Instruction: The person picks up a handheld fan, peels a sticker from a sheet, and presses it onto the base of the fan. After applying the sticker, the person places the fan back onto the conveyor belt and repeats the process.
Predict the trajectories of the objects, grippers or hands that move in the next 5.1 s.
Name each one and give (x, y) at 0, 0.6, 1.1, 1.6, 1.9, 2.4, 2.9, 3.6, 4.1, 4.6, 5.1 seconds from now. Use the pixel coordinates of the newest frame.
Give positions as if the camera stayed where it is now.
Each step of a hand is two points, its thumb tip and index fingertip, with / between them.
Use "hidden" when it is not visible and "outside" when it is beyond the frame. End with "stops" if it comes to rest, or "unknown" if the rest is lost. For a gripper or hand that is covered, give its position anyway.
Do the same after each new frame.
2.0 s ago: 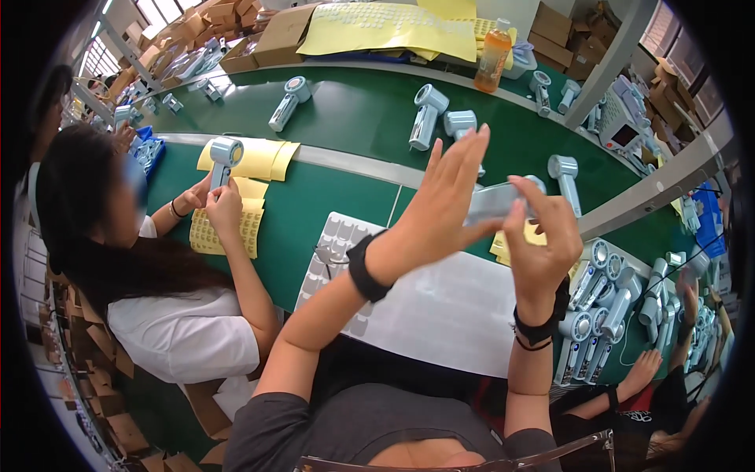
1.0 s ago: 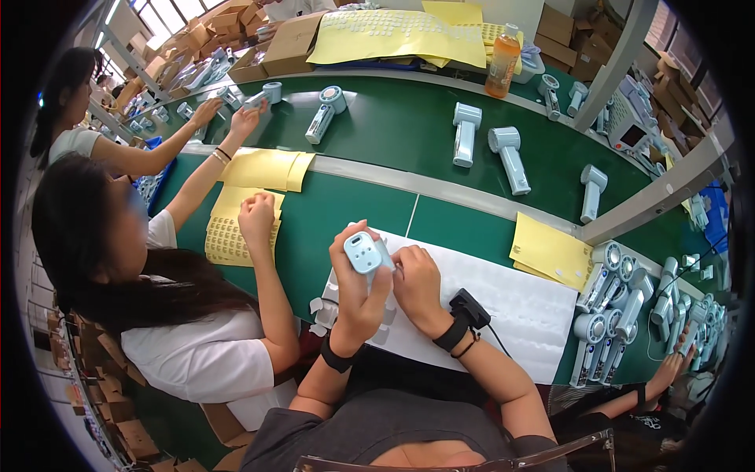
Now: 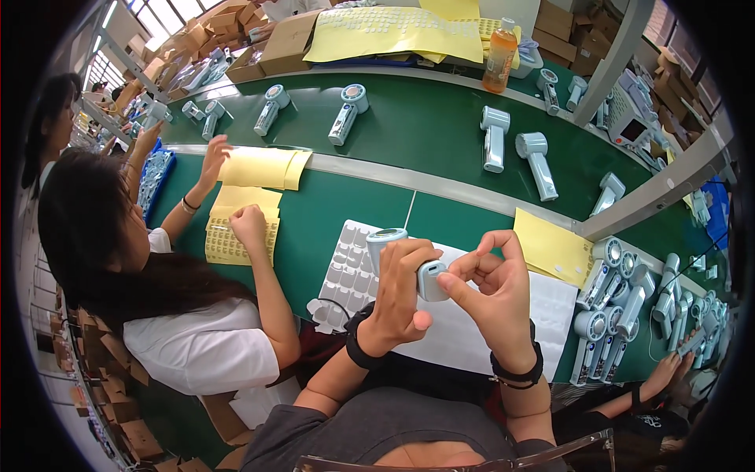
light blue handheld fan: (408, 264) (423, 260) (466, 129) (490, 148) stops
light blue handheld fan: (494, 138) (494, 138) (530, 147) (526, 180) (408, 245) (344, 261) (326, 259) (347, 271) (360, 278) (354, 276) (349, 274)
small gray sticker: hidden hidden hidden hidden hidden hidden hidden (379, 232) (394, 285) stops
left hand: (432, 321)/(434, 249) (453, 302)/(437, 250) (480, 166)/(484, 152) (517, 205)/(522, 141) (445, 274)/(424, 223) (374, 270)/(337, 237) (352, 257)/(318, 238) (343, 298)/(363, 247) (379, 317)/(393, 259) stops
right hand: (440, 278)/(477, 250) (447, 276)/(484, 259) (518, 176)/(523, 165) (527, 169)/(535, 152) (462, 219)/(459, 212) (388, 271)/(387, 259) (382, 249)/(383, 235) (387, 229)/(390, 225) (398, 278)/(414, 238) (395, 280)/(418, 245) (394, 281)/(415, 250)

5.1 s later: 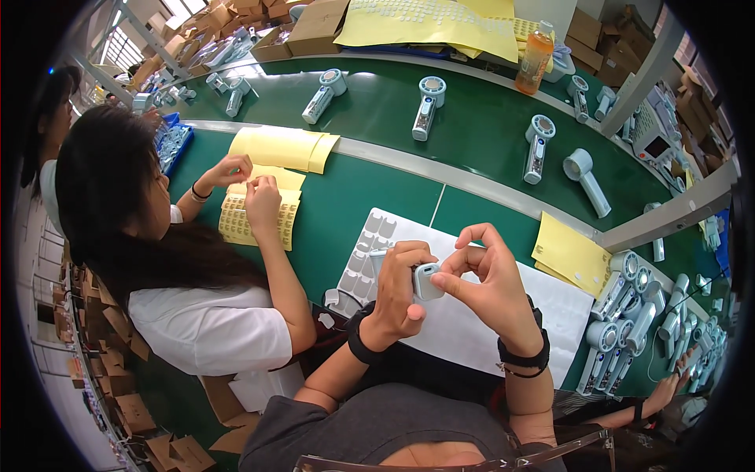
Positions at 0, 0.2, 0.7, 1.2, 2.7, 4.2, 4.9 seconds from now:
light blue handheld fan: (413, 276) (415, 274) (482, 210) (632, 207) stops
light blue handheld fan: (538, 147) (538, 147) (538, 147) (611, 174) (359, 268) hidden (510, 262)
small gray sticker: hidden hidden hidden hidden hidden (427, 289) (481, 276)
left hand: (420, 312)/(429, 258) (428, 299)/(429, 257) (521, 252)/(531, 230) (517, 180)/(530, 147) (395, 250)/(352, 239) unknown
right hand: (434, 278)/(457, 248) (430, 278)/(457, 249) (549, 180)/(560, 170) (591, 171)/(592, 163) (408, 286)/(411, 278) (432, 284)/(461, 252) (487, 264)/(485, 244)

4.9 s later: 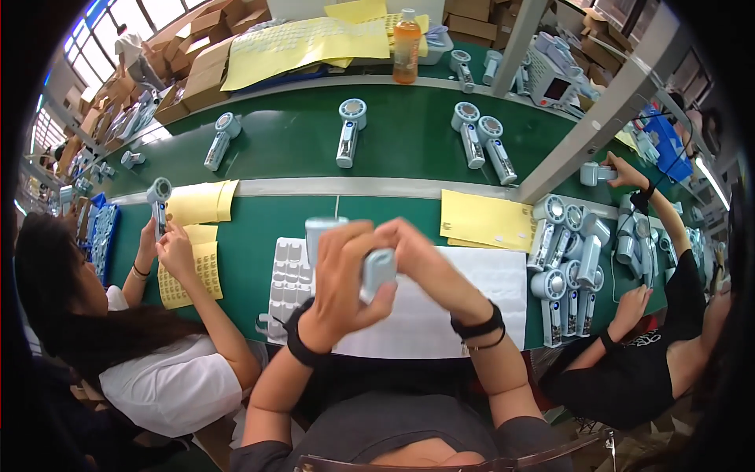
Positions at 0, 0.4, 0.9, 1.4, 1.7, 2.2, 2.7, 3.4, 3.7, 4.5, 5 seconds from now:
light blue handheld fan: (357, 257) (411, 129) (422, 149) stops
light blue handheld fan: (468, 133) (479, 134) (479, 142) (425, 207) (397, 264) (270, 318) (252, 301) (266, 306) (276, 305) (296, 303) (424, 160)
light blue handheld fan: (349, 131) (349, 131) (359, 129) (351, 185) (343, 201) stops
small gray sticker: hidden hidden hidden hidden hidden hidden hidden (331, 293) (331, 314) (351, 320) hidden
left hand: (396, 282)/(376, 243) (428, 174)/(434, 161) (380, 150)/(382, 125) (360, 228)/(359, 195) (403, 292)/(372, 243) (316, 323)/(267, 297) (293, 304)/(255, 283) (301, 332)/(305, 282) (321, 339)/(326, 285) (368, 322)/(334, 281) (369, 249)/(325, 214)
right hand: (382, 261)/(381, 242) (475, 160)/(479, 149) (493, 156)/(490, 146) (450, 230)/(449, 213) (395, 269)/(406, 236) (332, 260)/(327, 255) (324, 278)/(321, 271) (333, 291)/(340, 269) (334, 311)/(351, 264) (357, 309)/(356, 266) (451, 174)/(450, 165)

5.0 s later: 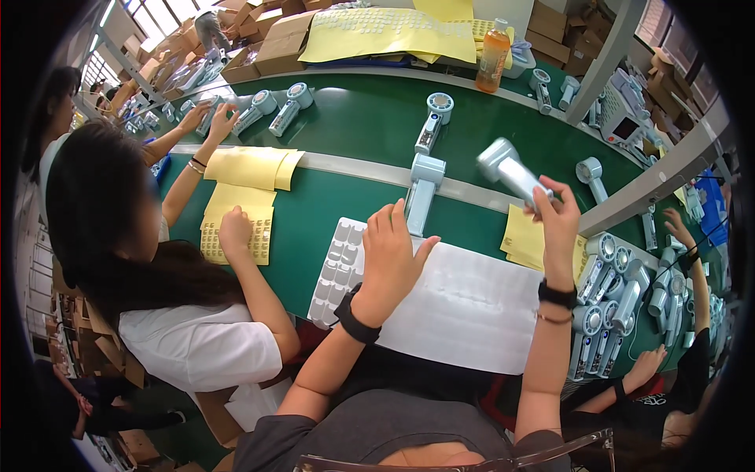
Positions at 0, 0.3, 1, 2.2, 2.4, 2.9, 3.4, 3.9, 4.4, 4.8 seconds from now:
light blue handheld fan: (513, 173) (516, 151) (612, 193) stops
light blue handheld fan: (422, 192) (415, 192) (304, 252) (395, 265) (411, 273) (428, 274) (465, 135) (478, 152) stops
light blue handheld fan: (433, 122) (433, 122) (433, 122) (433, 122) (433, 122) (433, 122) (433, 122) (520, 176) (318, 282) (329, 275)
small gray sticker: hidden hidden hidden (423, 285) (433, 291) (442, 292) hidden hidden hidden hidden
left hand: (438, 245)/(406, 203) (413, 217)/(392, 203) (300, 247)/(285, 227) (417, 322)/(421, 252) (430, 330)/(432, 258) (457, 316)/(443, 263) (472, 188)/(480, 174) (493, 209)/(503, 153) (326, 289)/(290, 247) (329, 291)/(306, 247)
right hand: (529, 191)/(528, 182) (509, 175)/(521, 168) (366, 240)/(368, 229) (432, 279)/(447, 251) (442, 287)/(467, 247) (444, 293)/(478, 259) (520, 171)/(529, 159) (518, 191)/(522, 165) (382, 275)/(379, 267) (376, 285)/(370, 275)

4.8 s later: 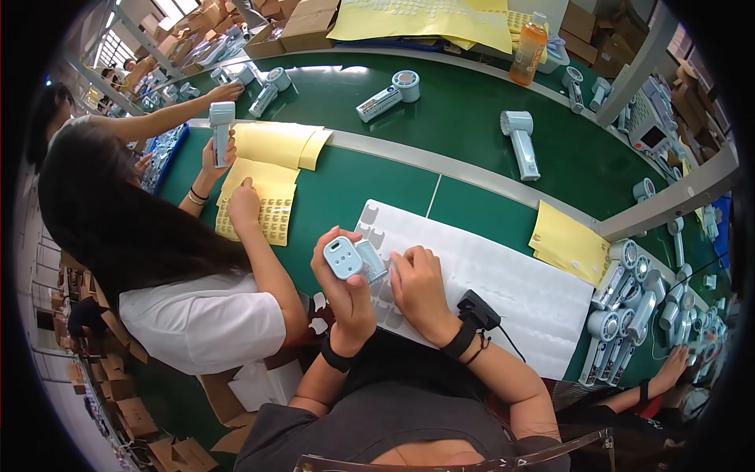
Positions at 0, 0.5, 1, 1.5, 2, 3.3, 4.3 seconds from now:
light blue handheld fan: (520, 144) (520, 144) (520, 144) (520, 144) (520, 144) (603, 178) (653, 207)
light blue handheld fan: (353, 258) (374, 278) (443, 275) (454, 278) (453, 277) (558, 160) (647, 201)
light blue handheld fan: (388, 96) (388, 96) (388, 96) (388, 96) (388, 96) (388, 96) (379, 224)
small gray sticker: hidden (408, 241) (451, 297) (458, 300) (461, 300) hidden hidden
left hand: (352, 276)/(329, 227) (343, 327)/(344, 245) (431, 329)/(446, 261) (448, 329)/(462, 268) (466, 317)/(464, 268) (546, 173)/(558, 153) (377, 223)/(361, 185)
right hand: (397, 272)/(392, 261) (415, 242)/(418, 236) (462, 295)/(491, 251) (469, 293)/(498, 260) (466, 298)/(500, 266) (593, 199)/(591, 196) (413, 304)/(414, 292)

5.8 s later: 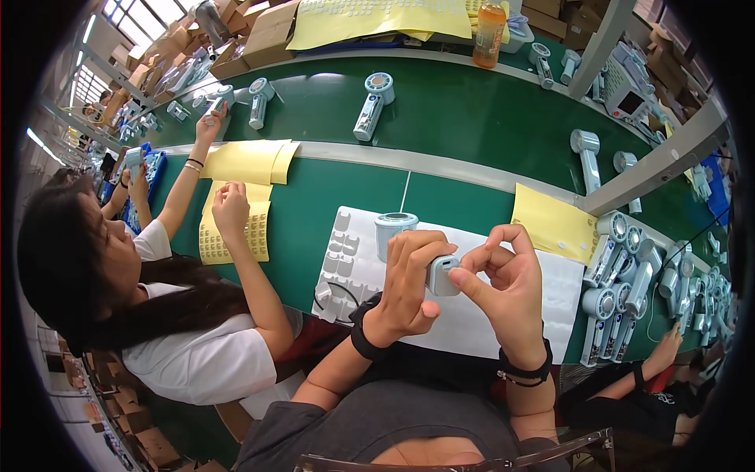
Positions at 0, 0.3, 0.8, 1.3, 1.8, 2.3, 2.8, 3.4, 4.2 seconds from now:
light blue handheld fan: (419, 256) (418, 257) (425, 260) (484, 135) (485, 125) stops
light blue handheld fan: (373, 105) (373, 105) (373, 105) (373, 105) (373, 105) (426, 134) (414, 210) (496, 276) (497, 277)
left hand: (438, 311)/(449, 244) (444, 310)/(449, 244) (456, 289)/(453, 249) (507, 176)/(511, 165) (451, 127)/(450, 99) (434, 119)/(415, 104) (417, 178)/(381, 151) (479, 354)/(492, 266) (477, 368)/(501, 269)
right hand: (452, 274)/(486, 242) (450, 274)/(485, 246) (453, 275)/(488, 248) (523, 227)/(517, 218) (417, 283)/(417, 267) (383, 304)/(382, 292) (385, 297)/(387, 289) (500, 295)/(528, 254) unknown

